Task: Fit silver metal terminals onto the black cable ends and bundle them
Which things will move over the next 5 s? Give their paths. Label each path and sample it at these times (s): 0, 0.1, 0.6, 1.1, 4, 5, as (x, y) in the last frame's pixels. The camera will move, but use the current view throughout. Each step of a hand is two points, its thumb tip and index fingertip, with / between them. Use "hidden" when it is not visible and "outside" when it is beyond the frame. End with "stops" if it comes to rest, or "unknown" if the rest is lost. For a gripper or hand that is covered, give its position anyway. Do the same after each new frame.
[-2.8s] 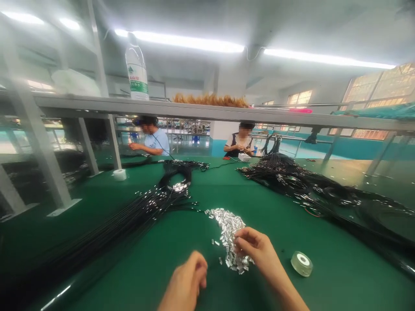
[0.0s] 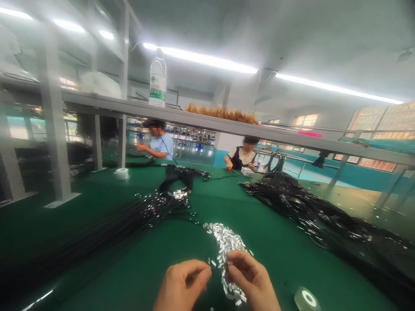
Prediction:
right hand: (230, 266)/(228, 258) (230, 265)/(230, 259) (228, 266)/(223, 266) (232, 264)/(230, 260) (223, 310)/outside (233, 259)/(231, 256)

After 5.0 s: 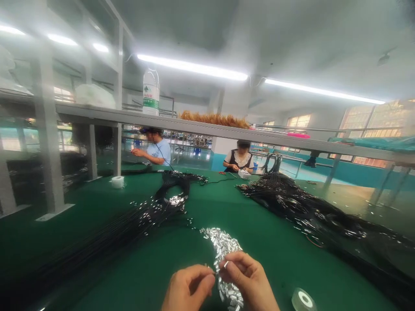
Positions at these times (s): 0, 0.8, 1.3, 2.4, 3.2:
black cable: (215, 274) (216, 288) (214, 281) (203, 276) (202, 280)
silver metal terminal: (226, 264) (219, 284) hidden hidden hidden
silver metal terminal: hidden hidden hidden (213, 272) (208, 279)
left hand: (213, 274)/(216, 285) (212, 288)/(220, 278) (208, 271)/(210, 292) (200, 277)/(208, 285) (198, 282)/(205, 291)
right hand: (228, 263)/(226, 260) (219, 290)/(222, 291) (226, 294)/(220, 291) (214, 272)/(214, 265) (215, 278)/(213, 281)

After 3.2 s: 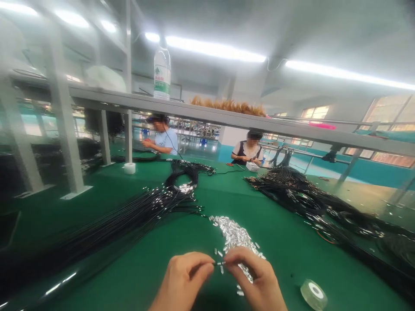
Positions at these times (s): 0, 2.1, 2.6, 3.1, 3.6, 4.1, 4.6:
black cable: (215, 263) (45, 300) hidden hidden hidden hidden hidden
black cable: hidden hidden (168, 277) (198, 265) (225, 254) (223, 257) (220, 252)
silver metal terminal: hidden hidden hidden hidden (240, 243) (230, 253) (232, 247)
left hand: (210, 265)/(217, 273) (65, 278)/(75, 267) (150, 262)/(149, 276) (239, 257)/(245, 259) (225, 254)/(227, 266) (222, 258)/(225, 264) (220, 251)/(223, 261)
right hand: (228, 263)/(226, 266) (231, 254)/(229, 252) (227, 265)/(221, 265) (234, 258)/(224, 255) (243, 243)/(237, 242) (235, 253)/(232, 248) (233, 255)/(231, 247)

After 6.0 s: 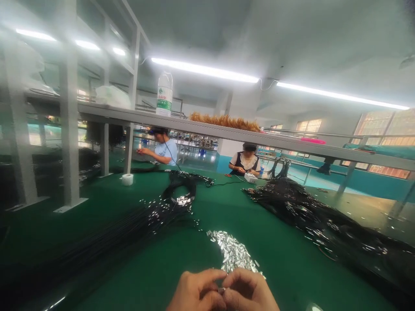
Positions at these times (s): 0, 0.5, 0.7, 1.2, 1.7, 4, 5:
black cable: (217, 289) (216, 259) (218, 264) (220, 272) (220, 271) hidden hidden
left hand: (217, 295)/(229, 283) (211, 262)/(213, 273) (214, 266)/(216, 280) (217, 273)/(223, 274) (218, 274)/(222, 276) outside (227, 266)/(230, 271)

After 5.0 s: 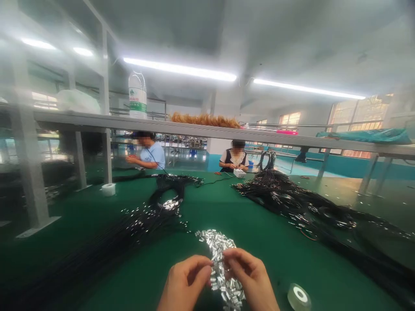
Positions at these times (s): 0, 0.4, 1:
black cable: (213, 264) (211, 269) (203, 291)
silver metal terminal: (223, 257) (218, 268) hidden
left hand: (210, 267)/(215, 271) (207, 271)/(214, 277) (196, 293)/(200, 305)
right hand: (228, 257)/(224, 258) (222, 266)/(219, 271) (207, 296)/(204, 303)

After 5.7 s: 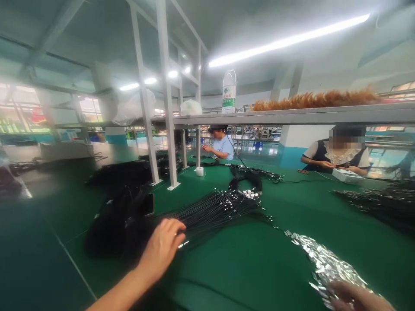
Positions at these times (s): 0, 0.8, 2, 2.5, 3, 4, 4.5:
black cable: hidden (321, 288) hidden hidden (322, 289) (311, 279) hidden
silver metal terminal: hidden hidden (354, 280) (342, 287) (330, 293) hidden hidden
left hand: (184, 240)/(187, 236) (316, 287)/(335, 294) unknown

